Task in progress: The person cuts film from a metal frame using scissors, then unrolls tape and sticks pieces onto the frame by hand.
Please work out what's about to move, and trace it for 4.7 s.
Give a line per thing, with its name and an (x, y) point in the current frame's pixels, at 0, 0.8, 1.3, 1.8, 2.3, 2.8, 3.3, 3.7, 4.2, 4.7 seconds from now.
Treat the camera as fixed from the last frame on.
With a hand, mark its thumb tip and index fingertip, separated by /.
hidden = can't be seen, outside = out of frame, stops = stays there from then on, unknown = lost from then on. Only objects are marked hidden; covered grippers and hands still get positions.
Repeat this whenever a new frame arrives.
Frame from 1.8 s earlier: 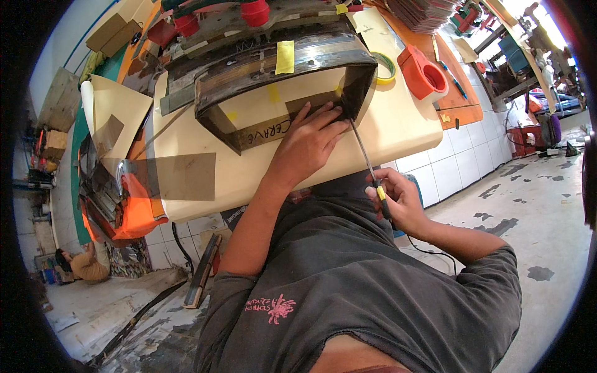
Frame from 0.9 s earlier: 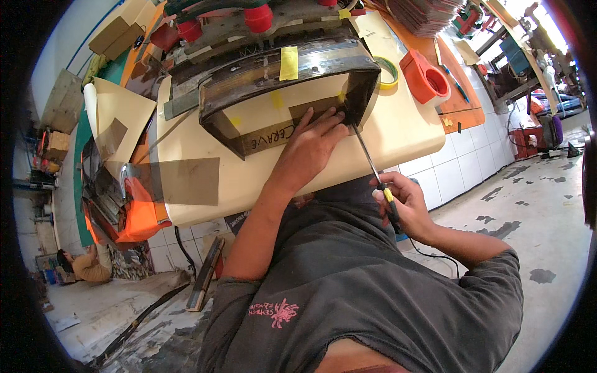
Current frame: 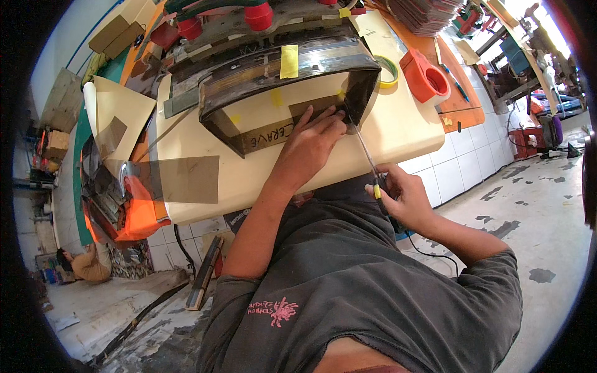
black and yellow scissors: (374, 171) (377, 169) (377, 170) (375, 191) (375, 182) stops
left hand: (339, 137)/(340, 130) (342, 140)/(347, 129) (343, 140)/(347, 125) (343, 140)/(351, 121) (342, 139)/(350, 122) stops
right hand: (371, 189)/(376, 174) (375, 189)/(381, 171) (374, 192)/(382, 173) (369, 209)/(375, 198) (370, 201)/(375, 191) (371, 194)/(375, 184) (372, 197)/(375, 185) stops

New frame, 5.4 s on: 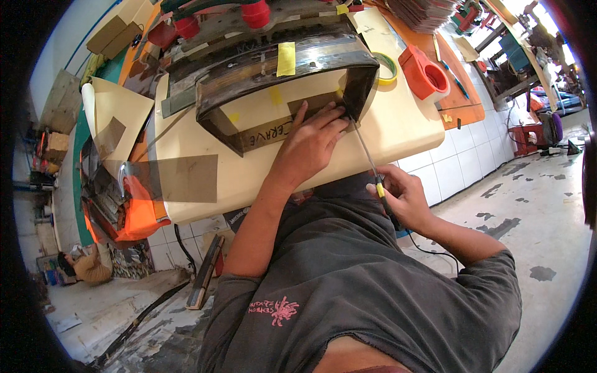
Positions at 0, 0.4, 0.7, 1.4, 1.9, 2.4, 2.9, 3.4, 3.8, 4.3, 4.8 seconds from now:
black and yellow scissors: (375, 172) (376, 171) (376, 169) (377, 168) (372, 162) (376, 163) (373, 159) (374, 158) (373, 156) (373, 162) (376, 158)
brown translucent film sheet: (315, 105) (315, 105) (315, 105) (315, 105) (315, 105) (315, 105) (315, 105) (315, 105) (315, 105) (317, 114) (312, 132)
right hand: (373, 188)/(373, 174) (372, 189)/(377, 168) (375, 190)/(379, 166) (375, 190)/(379, 167) (369, 182)/(375, 165) (374, 184)/(379, 165) (370, 176)/(376, 161) (372, 175)/(377, 160) (371, 172)/(375, 161) (373, 176)/(367, 169) (380, 174)/(370, 167)

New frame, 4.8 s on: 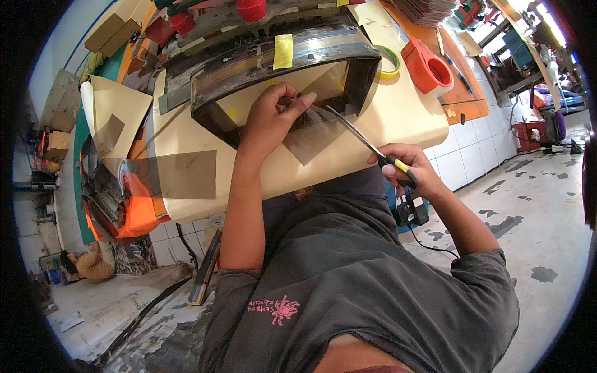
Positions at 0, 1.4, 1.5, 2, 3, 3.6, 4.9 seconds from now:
black and yellow scissors: (378, 153) (359, 138) (359, 138) (360, 139) (358, 137) (353, 131) (346, 126)
left hand: (310, 100)/(300, 100) (311, 113)/(298, 80) (310, 113)/(298, 80) (313, 112)/(298, 77) stops
right hand: (381, 170)/(371, 162) (368, 152)/(357, 154) (368, 151)/(356, 153) (366, 154)/(357, 154) (364, 151)/(355, 151) (358, 145)/(350, 145) (352, 139)/(343, 141)

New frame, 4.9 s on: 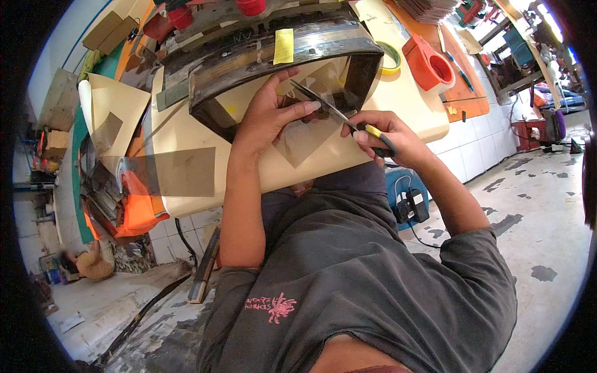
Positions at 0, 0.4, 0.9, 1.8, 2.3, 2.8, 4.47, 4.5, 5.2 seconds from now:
black and yellow scissors: (347, 122) (346, 122) (344, 122) (343, 120) (343, 119) (343, 119) (360, 141) stops
brown translucent film sheet: (308, 126) (307, 126) (307, 127) (308, 128) (308, 128) (307, 129) (170, 171) stops
left hand: (315, 106)/(301, 72) (314, 107)/(300, 73) (314, 108)/(301, 72) (316, 109)/(301, 73) (316, 109)/(300, 72) (319, 109)/(301, 71) (150, 159)/(137, 153) (149, 158)/(135, 153) (338, 125)/(340, 101)
right hand: (353, 136)/(344, 137) (351, 136)/(344, 136) (348, 135)/(341, 135) (347, 130)/(339, 132) (348, 131)/(340, 131) (348, 132)/(341, 131) (382, 151)/(379, 132) stops

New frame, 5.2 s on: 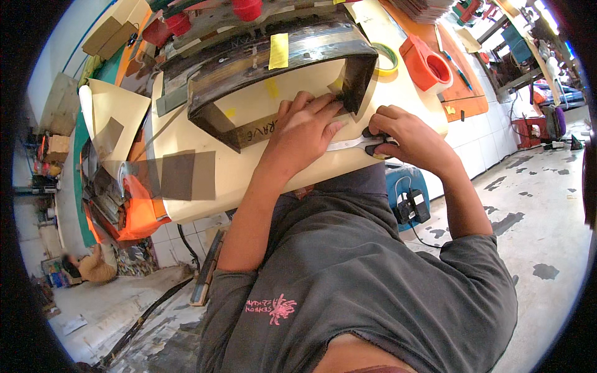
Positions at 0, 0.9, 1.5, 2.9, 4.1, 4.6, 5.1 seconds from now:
black and yellow scissors: (359, 142) (381, 164) (383, 174) (354, 139) stops
small clear film scrap: hidden hidden (335, 87) (321, 82) stops
left hand: (336, 127)/(338, 103) (334, 88)/(328, 81) (336, 89)/(329, 81) (317, 75)/(317, 77) stops
right hand: (381, 153)/(378, 133) (408, 176)/(389, 163) (405, 193)/(386, 174) (361, 156)/(356, 156) (354, 152)/(352, 151) (353, 154)/(352, 152) (350, 156)/(352, 153)

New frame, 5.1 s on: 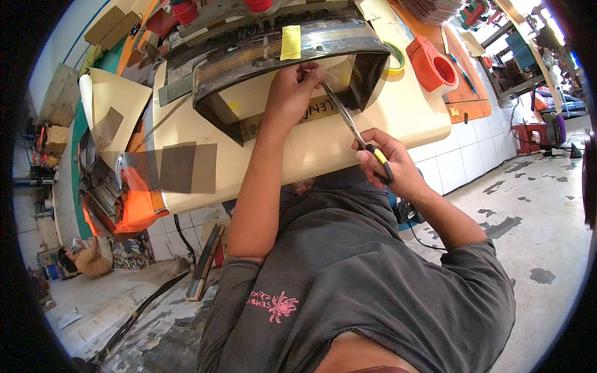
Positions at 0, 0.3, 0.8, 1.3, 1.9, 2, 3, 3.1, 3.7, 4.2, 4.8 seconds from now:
left hand: (323, 69)/(321, 72) (316, 73)/(311, 84) (315, 76)/(313, 91) stops
right hand: (355, 153)/(356, 150) (355, 153)/(356, 149) (360, 152)/(354, 156) (358, 166)/(356, 161) (352, 159)/(353, 156) (351, 160)/(353, 157) (351, 161)/(355, 156) (351, 161)/(354, 157) (350, 164)/(354, 158) (352, 159)/(354, 157) (351, 159)/(353, 159)

